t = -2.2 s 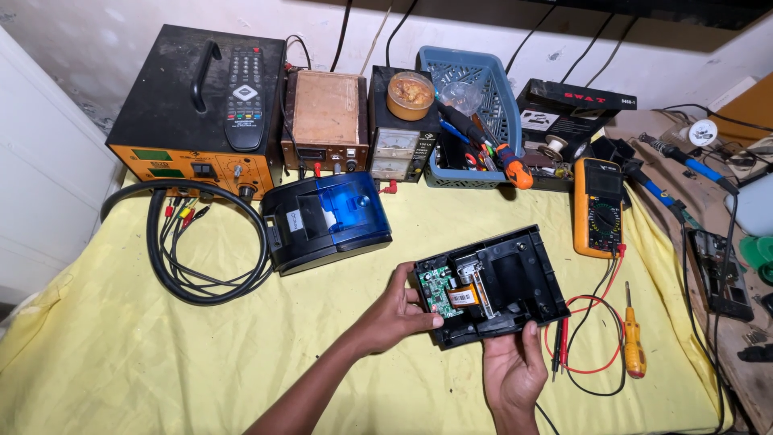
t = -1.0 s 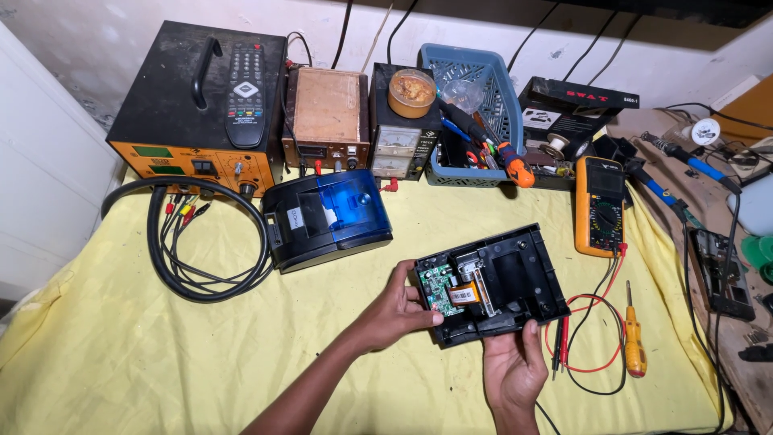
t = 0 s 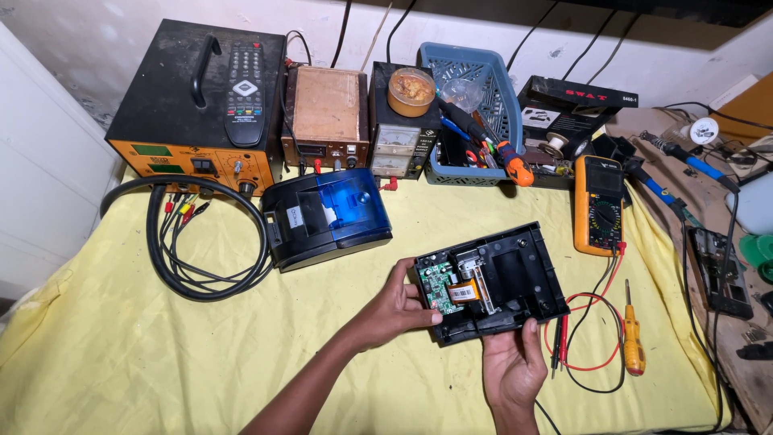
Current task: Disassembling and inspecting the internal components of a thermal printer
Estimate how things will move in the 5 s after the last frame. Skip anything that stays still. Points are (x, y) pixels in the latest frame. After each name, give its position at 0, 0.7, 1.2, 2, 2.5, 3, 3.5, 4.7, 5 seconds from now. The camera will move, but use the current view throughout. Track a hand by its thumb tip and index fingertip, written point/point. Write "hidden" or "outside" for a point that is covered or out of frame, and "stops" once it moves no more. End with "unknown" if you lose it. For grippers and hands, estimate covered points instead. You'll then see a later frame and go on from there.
right hand: (530, 321)/(523, 290) (532, 315)/(513, 304) (527, 299)/(565, 251) (495, 310)/(540, 228) (493, 311)/(537, 232) (492, 311)/(539, 234) stops

